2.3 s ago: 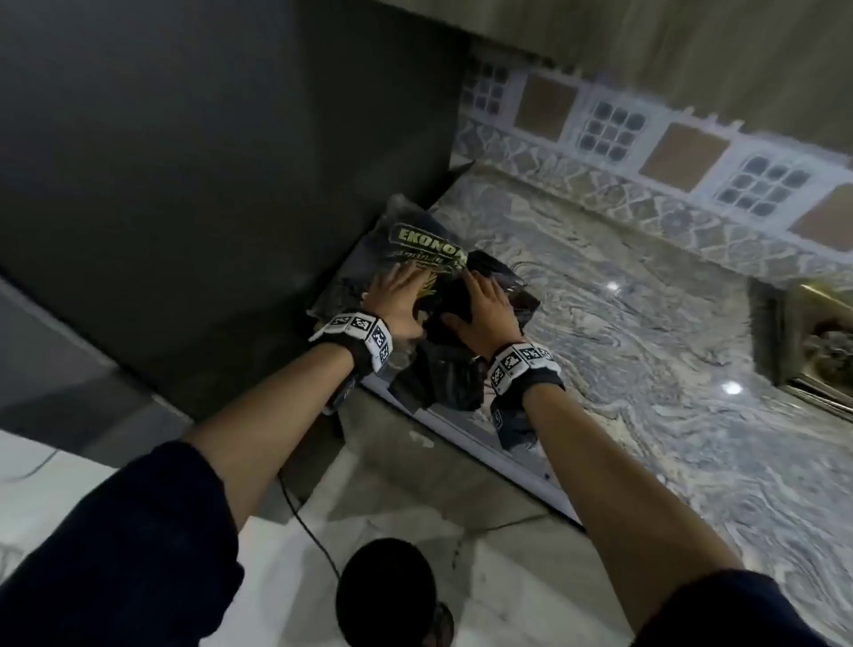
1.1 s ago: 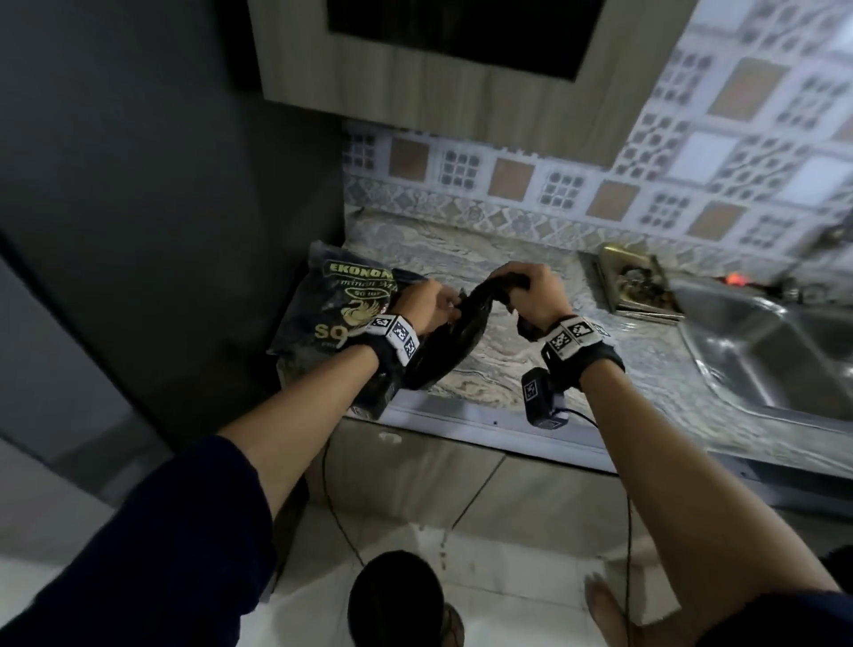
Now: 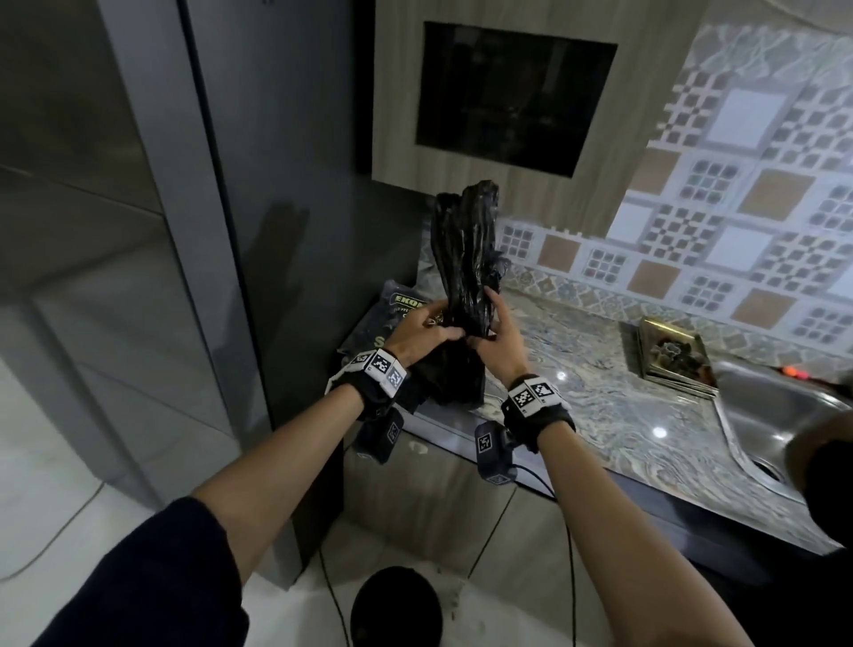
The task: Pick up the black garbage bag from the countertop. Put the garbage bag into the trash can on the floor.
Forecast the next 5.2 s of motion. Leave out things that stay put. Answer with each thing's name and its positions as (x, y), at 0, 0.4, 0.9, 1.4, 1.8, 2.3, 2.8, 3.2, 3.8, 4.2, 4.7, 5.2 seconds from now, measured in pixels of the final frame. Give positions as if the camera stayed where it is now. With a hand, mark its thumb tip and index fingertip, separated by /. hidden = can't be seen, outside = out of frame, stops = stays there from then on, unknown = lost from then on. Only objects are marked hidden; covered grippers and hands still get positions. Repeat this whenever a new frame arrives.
black garbage bag: (465, 293) (449, 330) (425, 344) (416, 398) (422, 502) (412, 564) (416, 563) (411, 567) (401, 585) (401, 593) (412, 574) (417, 567)
left hand: (463, 329)/(462, 307) (442, 334)/(437, 318) (405, 333)/(423, 320) (400, 407)/(405, 376) (403, 514)/(415, 486) (399, 567)/(395, 566) (409, 570)/(409, 565) (394, 561)/(388, 547) (397, 586)/(398, 562) (401, 591)/(393, 575) (409, 566)/(394, 549) (396, 559)/(408, 543)
right hand: (466, 340)/(482, 288) (462, 340)/(462, 329) (453, 346)/(432, 322) (438, 415)/(434, 384) (443, 523)/(440, 495) (423, 584)/(419, 576) (424, 582)/(429, 578) (429, 582)/(430, 564) (407, 580)/(422, 565) (414, 594)/(417, 577) (434, 578)/(418, 566) (424, 564)/(432, 551)

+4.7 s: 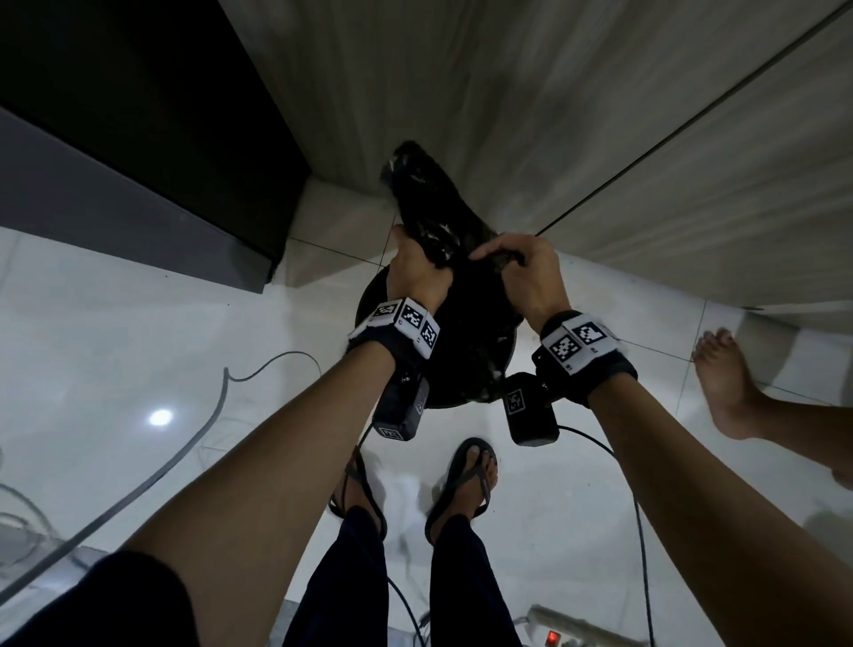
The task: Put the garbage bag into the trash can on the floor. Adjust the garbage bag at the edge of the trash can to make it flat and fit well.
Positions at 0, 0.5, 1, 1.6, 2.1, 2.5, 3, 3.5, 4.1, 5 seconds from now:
black garbage bag: (460, 273) (468, 258) (439, 290) (431, 308) (433, 330) (434, 335) (430, 362) (436, 344) (433, 344) (418, 386)
round black trash can: (437, 339) (437, 339) (437, 339) (437, 339) (437, 339) (437, 339) (437, 339) (437, 346) (433, 345) (418, 387)
left hand: (451, 260)/(413, 229) (421, 251)/(441, 215) (399, 306)/(370, 254) (427, 279)/(427, 227) (394, 321)/(377, 268) (393, 361)/(373, 279) (397, 434)/(356, 348) (387, 398)/(347, 334) (418, 328)/(414, 259) (370, 326)/(370, 323)
right hand: (512, 277)/(473, 260) (483, 251)/(495, 221) (486, 276)/(500, 256) (435, 258)/(440, 226) (471, 298)/(474, 263) (472, 329)/(503, 281) (497, 404)/(506, 342) (509, 384)/(518, 336) (464, 315)/(484, 272) (470, 341)/(478, 325)

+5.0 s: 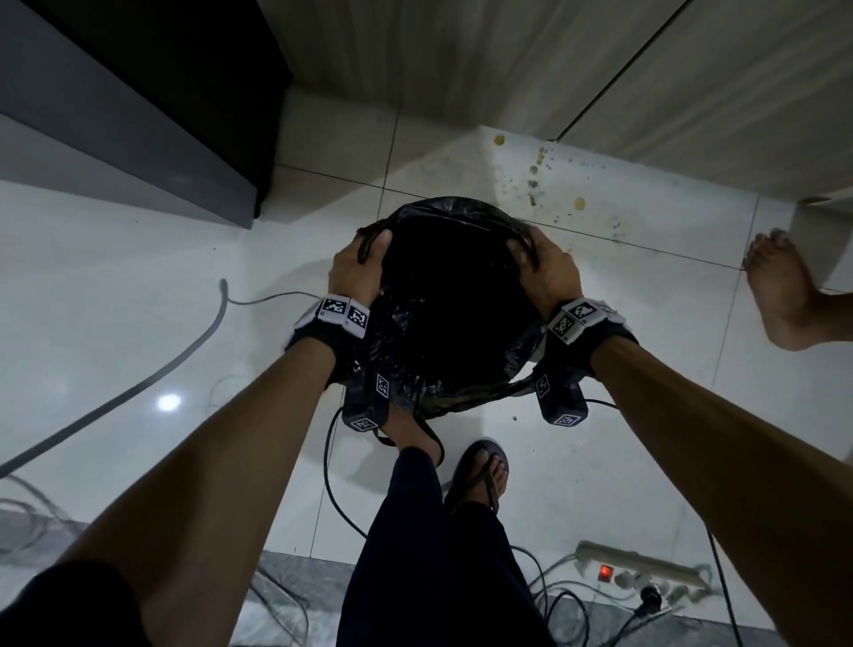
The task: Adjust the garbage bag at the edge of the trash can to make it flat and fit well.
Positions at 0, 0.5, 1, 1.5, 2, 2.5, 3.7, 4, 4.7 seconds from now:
black garbage bag: (450, 304) (445, 307) (462, 245) (470, 251) (468, 250) (456, 234) (435, 246) (435, 255) (406, 175)
round black trash can: (450, 307) (446, 311) (463, 252) (467, 256) (466, 255) (457, 239) (436, 244) (437, 250) (414, 178)
left hand: (388, 232)/(386, 234) (444, 206)/(454, 193) (395, 181)/(412, 130) (426, 174)/(426, 127) (438, 155)/(465, 132) (376, 191)/(378, 169) (353, 199)/(353, 198) (351, 237)/(338, 210) (328, 217)/(298, 148)
right hand: (511, 241)/(516, 225) (487, 228)/(483, 192) (526, 180)/(512, 132) (527, 188)/(533, 146) (539, 207)/(545, 157) (543, 215)/(564, 178) (517, 252)/(544, 218) (525, 270)/(559, 227) (503, 218)/(513, 131)

